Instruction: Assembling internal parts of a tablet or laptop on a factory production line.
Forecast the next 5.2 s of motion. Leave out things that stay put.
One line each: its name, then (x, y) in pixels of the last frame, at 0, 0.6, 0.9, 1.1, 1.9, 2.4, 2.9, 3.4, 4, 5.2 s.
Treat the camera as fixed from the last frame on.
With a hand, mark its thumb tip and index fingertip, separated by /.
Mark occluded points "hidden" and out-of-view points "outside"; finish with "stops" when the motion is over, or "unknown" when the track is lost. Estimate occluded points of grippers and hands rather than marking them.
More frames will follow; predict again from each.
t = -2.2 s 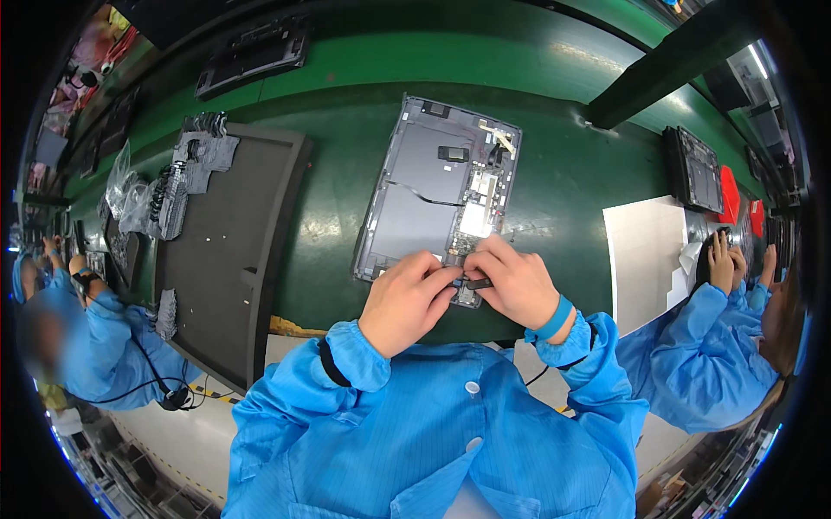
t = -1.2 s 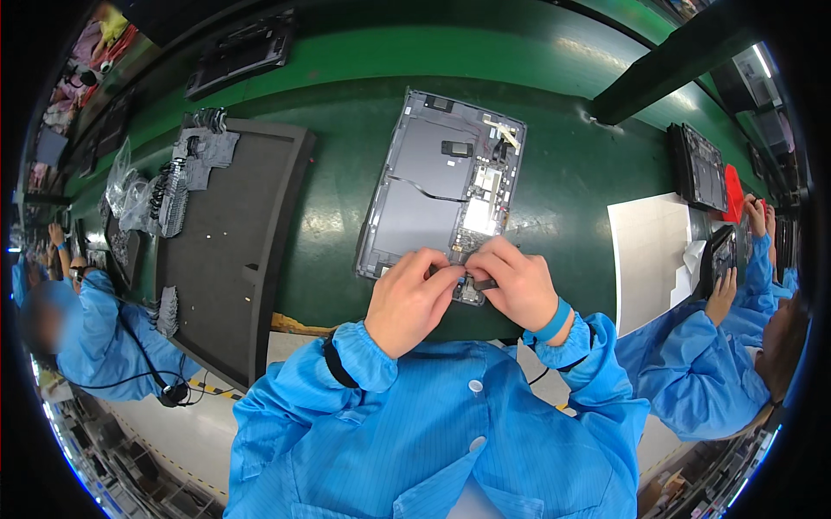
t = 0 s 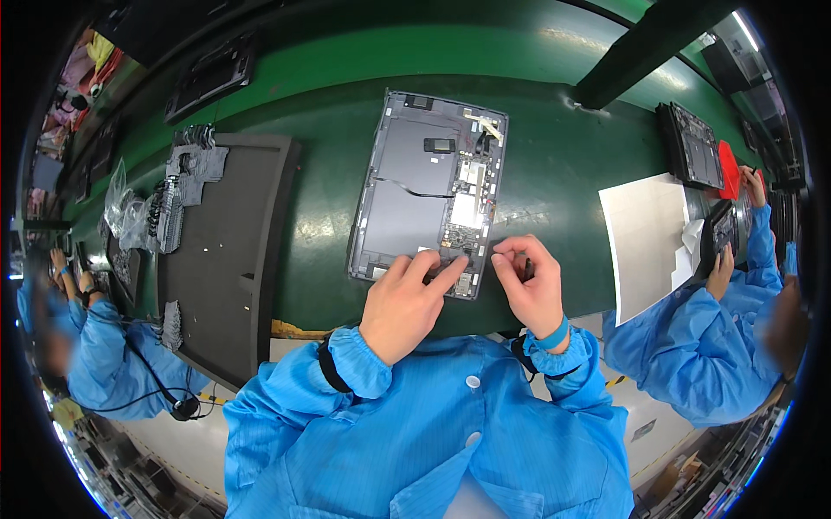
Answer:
open gray tablet chassis: (431, 189) (431, 189) (431, 189) (431, 189) (431, 189) (431, 189) (431, 189) (435, 215) stops
black tweezers: (525, 266) (512, 266) (507, 268) (492, 262) (510, 246) (521, 237) (542, 234) (536, 232) (522, 180) (519, 175)
left hand: (437, 291)/(461, 262) (446, 297)/(461, 263) (449, 295)/(458, 260) (442, 287)/(453, 261) (442, 286)/(450, 268) (365, 227)/(357, 203) (289, 242)/(288, 232) (215, 165)/(214, 162) (224, 171)/(216, 156) (226, 170)/(217, 161)
right hand: (497, 258)/(500, 250) (493, 264)/(498, 249) (505, 267)/(507, 253) (497, 269)/(494, 256) (485, 267)/(479, 256) (501, 238)/(506, 218) (520, 232)/(520, 216) (518, 226)/(514, 223) (503, 182)/(511, 172) (501, 178)/(511, 167)

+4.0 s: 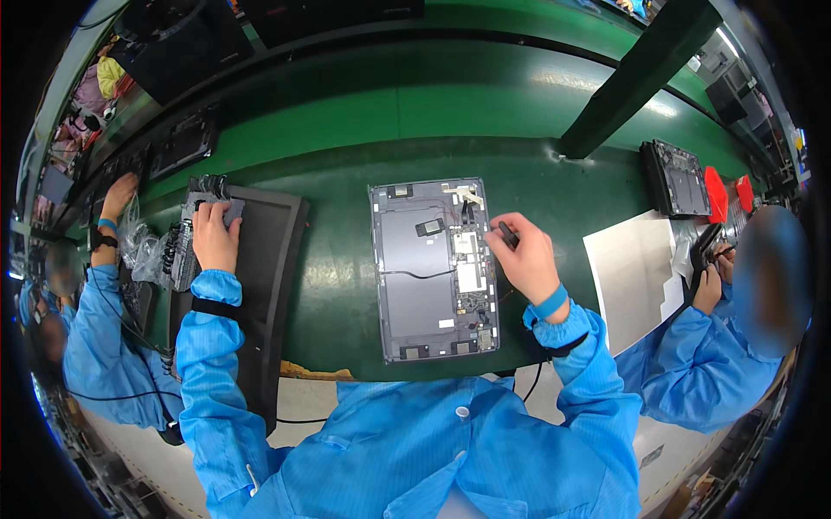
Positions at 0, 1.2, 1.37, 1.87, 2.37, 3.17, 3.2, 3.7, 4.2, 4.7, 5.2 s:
black tweezers: (506, 234) (504, 228) (496, 230) (493, 228) (527, 243) (527, 238) (527, 238) (523, 236) (517, 235) stops
small gray module with wire: hidden (231, 209) (231, 208) (306, 218) (456, 216) (458, 219) (458, 218) (450, 213) (452, 214) (454, 198) (454, 200)
left hand: (235, 220)/(228, 206) (237, 219)/(229, 211) (232, 217)/(225, 208) (294, 231)/(296, 206) (459, 214)/(473, 204) (445, 220)/(464, 208) (443, 217)/(463, 205) (434, 211)/(453, 199) (437, 210)/(457, 199) (467, 249)/(463, 238) (467, 245)/(464, 239)
right hand: (489, 236)/(496, 226) (488, 232)/(497, 221) (483, 231)/(495, 221) (485, 228)/(496, 222) (534, 231)/(519, 235) (516, 238)/(515, 231) (517, 237)/(516, 230) (514, 236)/(512, 227) (507, 236)/(506, 228) (508, 229)/(504, 227) (506, 229)/(502, 225)

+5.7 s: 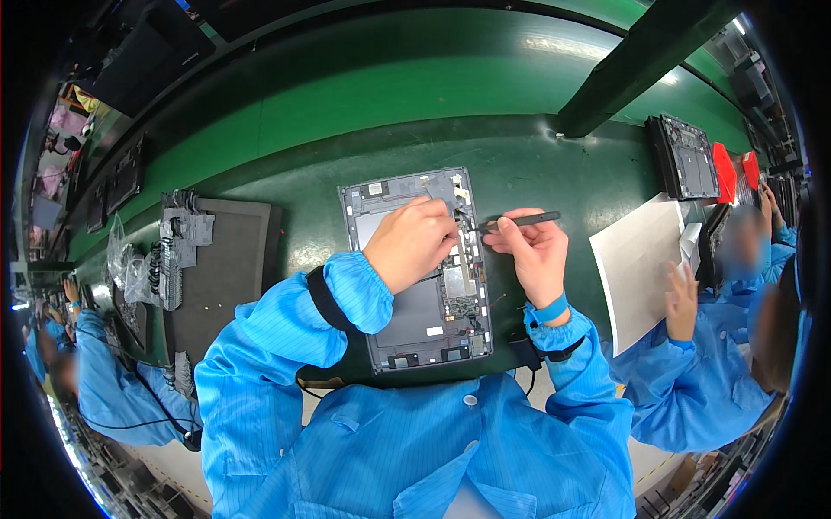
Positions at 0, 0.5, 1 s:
left hand: (452, 243)/(449, 236) (451, 244)/(450, 237) (452, 245)/(472, 228)

